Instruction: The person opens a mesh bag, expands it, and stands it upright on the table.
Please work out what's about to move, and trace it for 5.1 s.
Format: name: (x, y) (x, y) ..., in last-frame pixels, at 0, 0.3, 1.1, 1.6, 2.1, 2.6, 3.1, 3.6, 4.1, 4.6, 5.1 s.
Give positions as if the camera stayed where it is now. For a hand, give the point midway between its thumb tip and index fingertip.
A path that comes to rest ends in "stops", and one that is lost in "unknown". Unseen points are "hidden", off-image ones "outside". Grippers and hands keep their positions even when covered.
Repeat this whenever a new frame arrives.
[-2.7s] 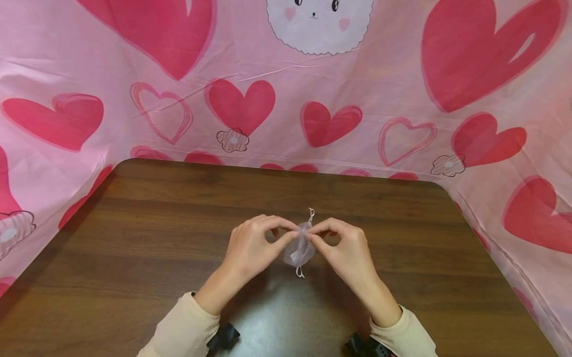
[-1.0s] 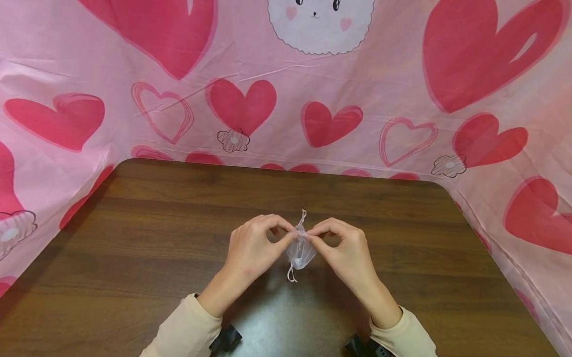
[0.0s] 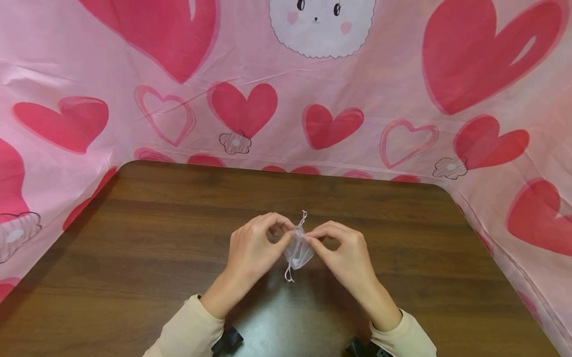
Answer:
translucent mesh drawstring bag: (299, 249) (300, 248) (300, 250) (298, 245) (302, 244) (303, 244) (301, 249) (293, 247) (294, 240) (301, 237) (303, 235)
left hand: (293, 233) (290, 233) (295, 234) (290, 231) (295, 236) (303, 239) (296, 235) (291, 229) (289, 230) (294, 236) (302, 239)

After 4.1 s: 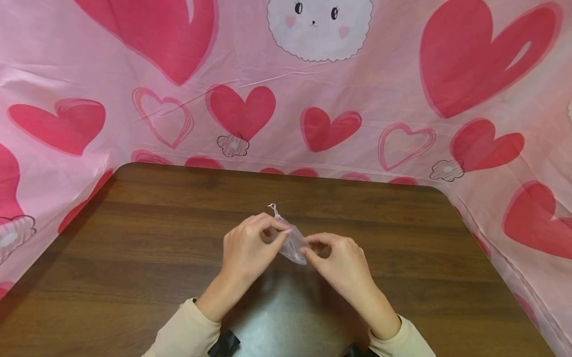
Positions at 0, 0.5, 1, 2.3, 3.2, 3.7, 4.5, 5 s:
left hand: (287, 233) (292, 238) (300, 242) (287, 236) (289, 232) (298, 241) (290, 239) (297, 244)
right hand: (303, 249) (311, 243) (313, 242) (302, 244) (311, 244) (312, 243) (309, 242) (308, 245)

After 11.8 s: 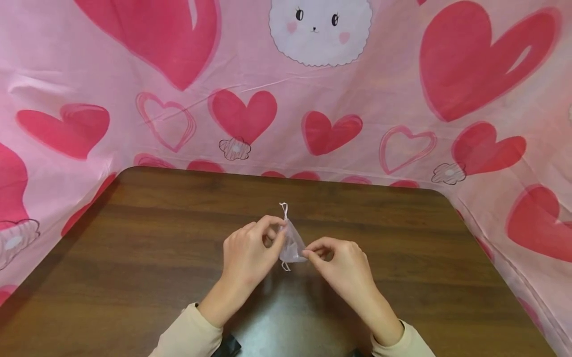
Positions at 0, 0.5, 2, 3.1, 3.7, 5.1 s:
translucent mesh drawstring bag: (291, 244) (300, 228) (297, 225) (301, 227) (297, 218) (303, 225)
left hand: (285, 229) (294, 235) (283, 235) (291, 234) (277, 223) (276, 222)
right hand: (305, 253) (318, 239) (312, 240) (317, 236) (321, 231) (330, 227)

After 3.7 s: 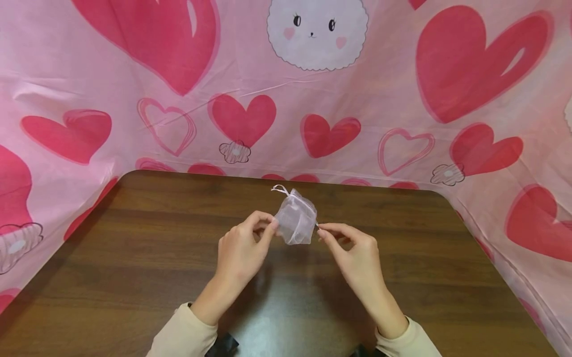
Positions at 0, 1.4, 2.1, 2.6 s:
translucent mesh drawstring bag: (296, 219) (302, 227) (297, 236) (294, 239)

